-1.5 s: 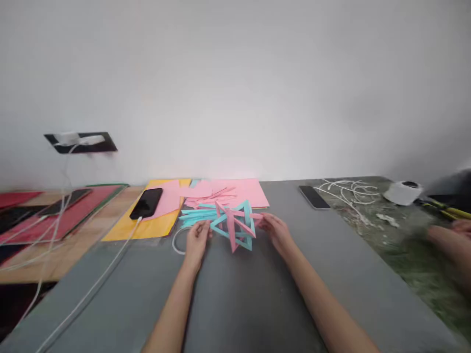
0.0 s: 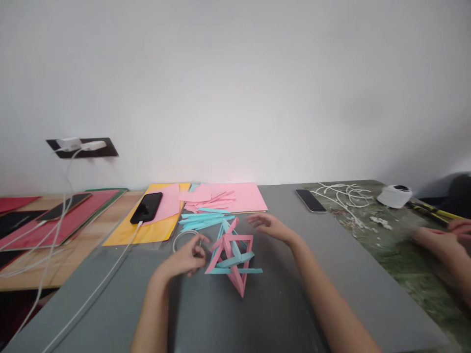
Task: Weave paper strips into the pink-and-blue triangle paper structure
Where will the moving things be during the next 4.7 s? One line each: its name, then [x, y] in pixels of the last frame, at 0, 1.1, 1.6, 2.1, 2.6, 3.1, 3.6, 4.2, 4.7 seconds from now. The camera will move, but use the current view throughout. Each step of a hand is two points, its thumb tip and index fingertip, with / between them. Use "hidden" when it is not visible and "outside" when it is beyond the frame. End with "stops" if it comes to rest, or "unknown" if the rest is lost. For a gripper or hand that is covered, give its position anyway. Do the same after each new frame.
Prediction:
pink-and-blue triangle paper structure: [233, 257] [253, 233] [241, 240] stops
left hand: [205, 266]/[210, 249] [209, 227]/[214, 223] [221, 236]/[222, 234] [221, 241]/[221, 236] [221, 242]/[221, 239] stops
right hand: [258, 229]/[251, 219] [250, 202]/[242, 208] [246, 200]/[241, 201] [274, 229]/[266, 229] [269, 229]/[263, 225] stops

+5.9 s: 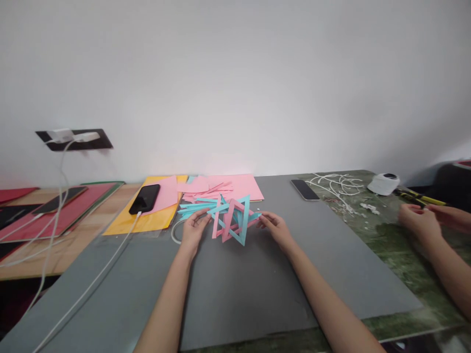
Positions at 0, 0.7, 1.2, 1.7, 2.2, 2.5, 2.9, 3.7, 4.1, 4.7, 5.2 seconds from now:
pink-and-blue triangle paper structure: [233, 220] [233, 219] [232, 218] [233, 215] [239, 205] [240, 204] [237, 208] [231, 220] [240, 223] [240, 210] [239, 215]
left hand: [211, 217]/[208, 209] [210, 216]/[207, 210] [210, 217]/[208, 210] [209, 216]/[207, 210] [213, 214]/[223, 214] [225, 217]/[233, 218] [219, 215]/[220, 218] [222, 219]/[222, 215] [234, 228]/[237, 222] [211, 213]/[209, 206] [217, 215]/[217, 215]
right hand: [261, 217]/[255, 216] [262, 216]/[256, 213] [261, 217]/[257, 213] [262, 216]/[259, 208] [259, 219]/[257, 213] [246, 227]/[245, 221] [246, 234]/[243, 222] [266, 213]/[256, 214] [257, 219]/[254, 226] [263, 216]/[261, 218] [260, 217]/[255, 220]

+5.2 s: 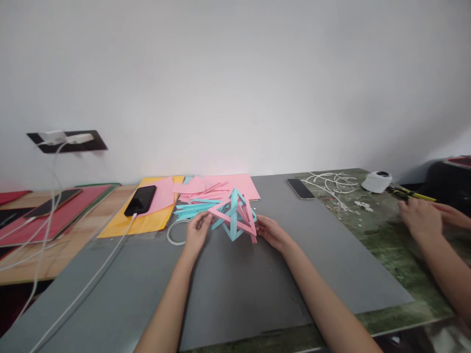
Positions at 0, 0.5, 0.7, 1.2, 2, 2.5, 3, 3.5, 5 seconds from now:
left hand: [213, 215]/[213, 215] [212, 216]/[212, 214] [212, 216]/[212, 216] [210, 214]/[211, 215] [207, 214]/[209, 215] [208, 215]/[209, 217] [209, 215]/[209, 217] [216, 221]/[212, 217] [221, 222]/[221, 216]

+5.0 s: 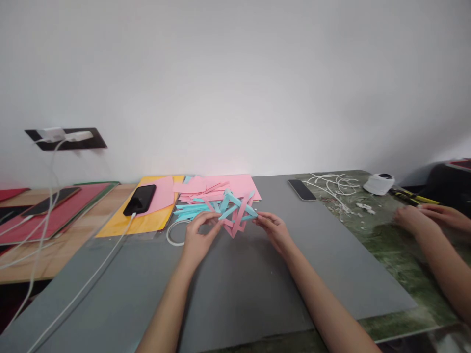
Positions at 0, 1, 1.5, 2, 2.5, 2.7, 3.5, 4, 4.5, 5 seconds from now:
pink-and-blue triangle paper structure: [233, 213] [238, 206] [231, 213] [242, 228] [237, 225] [237, 224] [237, 224] [235, 219] stops
left hand: [222, 223]/[222, 217] [219, 221]/[215, 215] [211, 215]/[215, 217] [223, 225]/[222, 227] [219, 220]/[220, 218] [219, 219]/[220, 216] [219, 220]/[219, 221] [214, 217]/[217, 212] [213, 216]/[210, 211] [212, 216]/[209, 210]

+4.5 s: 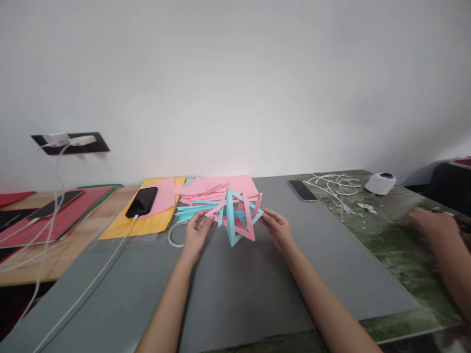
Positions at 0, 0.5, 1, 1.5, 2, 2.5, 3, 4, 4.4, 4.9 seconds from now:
pink-and-blue triangle paper structure: [235, 216] [234, 217] [235, 224] [238, 233] stops
folded blue paper strip: hidden hidden hidden hidden [207, 202] [203, 189] [201, 202] hidden hidden hidden
left hand: [213, 217]/[211, 212] [212, 217]/[210, 211] [211, 216]/[207, 227] [204, 218]/[206, 222] [199, 204]/[204, 201] [193, 198]/[196, 197] [190, 205]/[192, 204] [187, 203]/[189, 199] [203, 197]/[205, 196] [211, 190]/[212, 193]
right hand: [265, 216]/[264, 211] [263, 217]/[262, 212] [262, 216]/[258, 216] [256, 227]/[255, 224] [260, 223]/[258, 223] stops

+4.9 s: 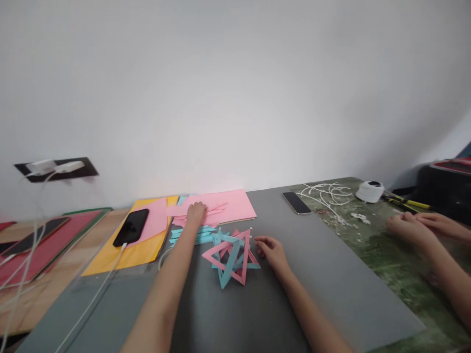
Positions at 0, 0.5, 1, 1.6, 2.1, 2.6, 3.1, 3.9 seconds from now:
pink-and-blue triangle paper structure: [231, 257] [231, 257] [231, 257] [231, 257] [233, 258] [232, 258] [230, 261] [226, 273]
folded pink paper strip: [208, 209] [213, 235] [225, 293] [246, 258] [245, 257] [234, 251] [228, 247] [220, 254]
left hand: [206, 210]/[207, 212] [209, 239]/[208, 246] [223, 286]/[221, 301] [196, 218]/[196, 216] [220, 251]/[215, 234] [219, 252]/[215, 239] [220, 250]/[218, 246] [216, 252]/[217, 250]
right hand: [259, 242]/[256, 241] [266, 249]/[262, 236] [257, 278]/[248, 273] [264, 272]/[258, 268] [267, 271]/[263, 267] [250, 264]/[244, 258] [241, 259]/[238, 257] [216, 247]/[214, 247]

